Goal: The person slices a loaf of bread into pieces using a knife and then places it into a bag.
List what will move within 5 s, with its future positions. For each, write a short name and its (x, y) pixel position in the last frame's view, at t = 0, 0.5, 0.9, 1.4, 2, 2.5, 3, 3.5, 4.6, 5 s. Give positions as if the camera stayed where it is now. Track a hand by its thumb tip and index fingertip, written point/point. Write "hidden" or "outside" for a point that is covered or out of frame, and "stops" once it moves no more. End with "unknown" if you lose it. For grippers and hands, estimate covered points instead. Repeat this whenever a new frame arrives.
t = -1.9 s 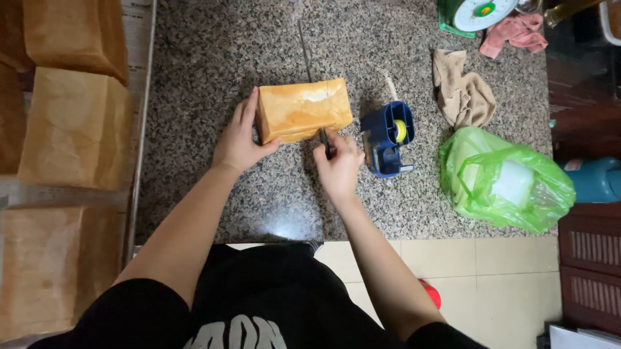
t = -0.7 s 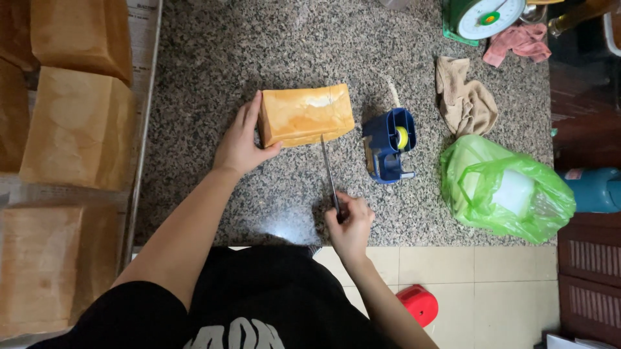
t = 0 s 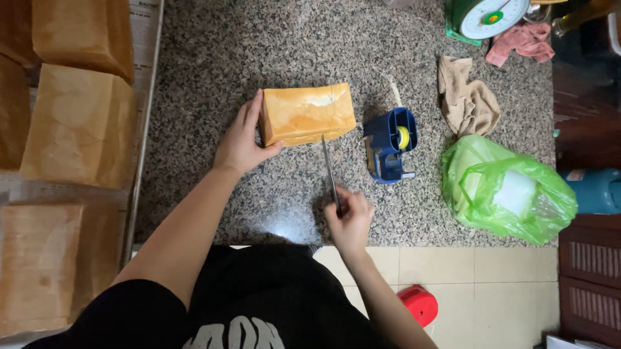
long bread knife with black handle: (327, 163) (321, 98) (328, 166) (319, 115) (318, 108) (326, 166) (320, 117) (323, 137) stops
right hand: (332, 206)/(334, 190) (323, 154)/(329, 138) (332, 214)/(336, 197) (322, 166)/(326, 150) (321, 157)/(326, 146) (331, 213)/(334, 197) (324, 167)/(328, 153) (326, 180)/(330, 165) stops

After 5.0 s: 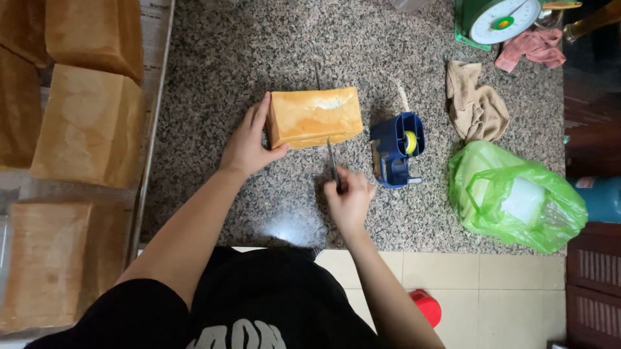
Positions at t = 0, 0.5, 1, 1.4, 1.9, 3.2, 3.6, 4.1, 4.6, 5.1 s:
long bread knife with black handle: (328, 138) (330, 150) (326, 107) (332, 163) (327, 122) (328, 127) (327, 137) (324, 117) (331, 164) (328, 117)
right hand: (331, 183)/(335, 170) (334, 198)/(337, 184) (330, 162)/(335, 147) (337, 211)/(340, 196) (332, 173)/(336, 160) (332, 178)/(336, 164) (331, 184)/(335, 171) (327, 168)/(332, 153) (335, 210)/(339, 193) (329, 165)/(334, 151)

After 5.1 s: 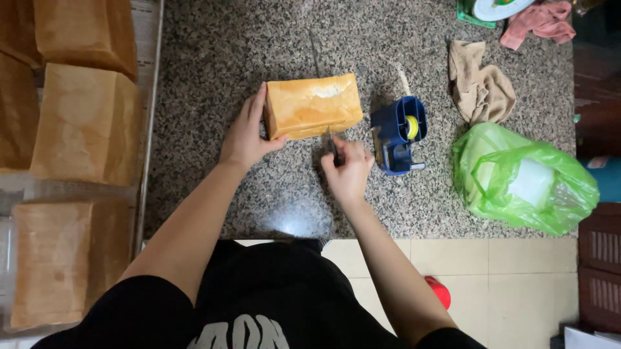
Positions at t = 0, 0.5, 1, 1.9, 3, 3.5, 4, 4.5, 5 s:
long bread knife with black handle: (325, 107) (325, 125) (328, 149) (328, 153) (364, 133) (351, 148) (348, 116) (347, 129) (351, 147)
left hand: (284, 142)/(263, 85) (285, 140)/(262, 85) (284, 142)/(262, 86) (283, 144)/(263, 87) (284, 146)/(248, 87) (307, 146)/(318, 78) (320, 135)/(319, 79) stops
right hand: (327, 156)/(332, 141) (330, 173)/(334, 159) (335, 198)/(338, 183) (334, 200)/(337, 185) (354, 188)/(367, 169) (346, 189)/(351, 176) (354, 181)/(359, 160) (355, 189)/(356, 167) (360, 201)/(360, 178)

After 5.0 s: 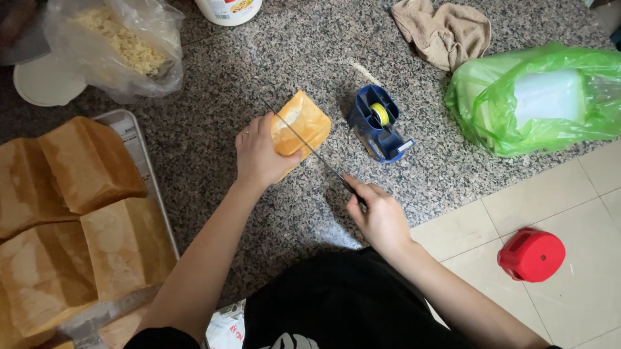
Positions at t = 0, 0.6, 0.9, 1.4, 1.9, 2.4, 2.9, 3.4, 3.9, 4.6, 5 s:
long bread knife with black handle: (318, 157) (297, 136) (283, 122) (311, 152) (305, 143) (296, 135) (311, 152) (308, 147) (306, 143) (305, 141) (298, 138)
left hand: (300, 158)/(273, 116) (299, 158)/(272, 115) (299, 157)/(273, 116) (300, 156)/(266, 115) (299, 157)/(270, 117) (302, 156)/(270, 116) (301, 155)/(269, 116) (301, 154)/(266, 114) (294, 175)/(236, 143) (290, 172)/(244, 145) (291, 173)/(247, 147)
right hand: (352, 199)/(342, 178) (332, 174)/(322, 158) (311, 157)/(305, 142) (346, 192)/(338, 173) (339, 185)/(331, 167) (330, 173)/(322, 156) (347, 194)/(339, 175) (341, 190)/(335, 171) (337, 181)/(334, 165) (339, 183)/(340, 170) (334, 180)/(333, 167)

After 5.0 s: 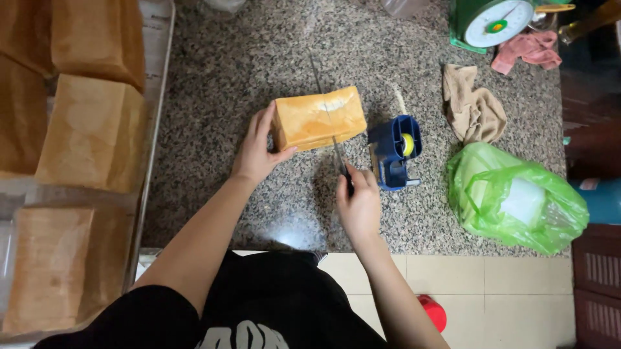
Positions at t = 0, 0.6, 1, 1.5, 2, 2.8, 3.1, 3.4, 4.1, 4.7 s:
long bread knife with black handle: (330, 124) (330, 120) (333, 137) (329, 114) (338, 152) (335, 140) (337, 149) (326, 107) (338, 140) (336, 142)
right hand: (341, 179)/(345, 167) (342, 171)/(344, 156) (343, 188)/(344, 170) (340, 162)/(340, 145) (351, 203)/(351, 185) (346, 190)/(345, 171) (350, 199)/(350, 181) (340, 156)/(340, 141) (349, 190)/(349, 172) (347, 189)/(348, 174)

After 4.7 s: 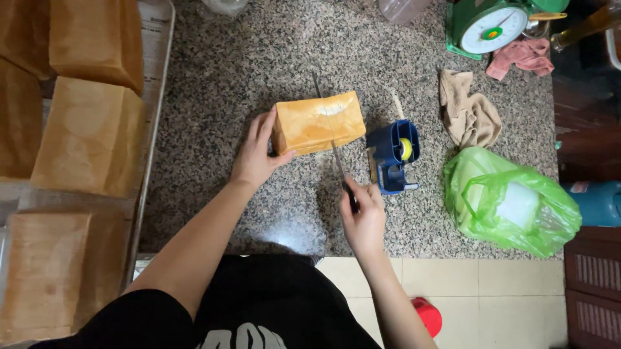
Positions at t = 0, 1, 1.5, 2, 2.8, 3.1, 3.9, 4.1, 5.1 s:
long bread knife with black handle: (335, 146) (337, 163) (326, 114) (337, 158) (336, 160) (324, 114) (327, 122) (323, 104) (322, 108)
right hand: (344, 194)/(346, 179) (347, 213)/(348, 196) (338, 163)/(338, 146) (348, 208)/(350, 191) (348, 210)/(348, 192) (336, 164)/(337, 147) (338, 172)/(338, 155) (335, 153)/(336, 137) (334, 158)/(334, 142)

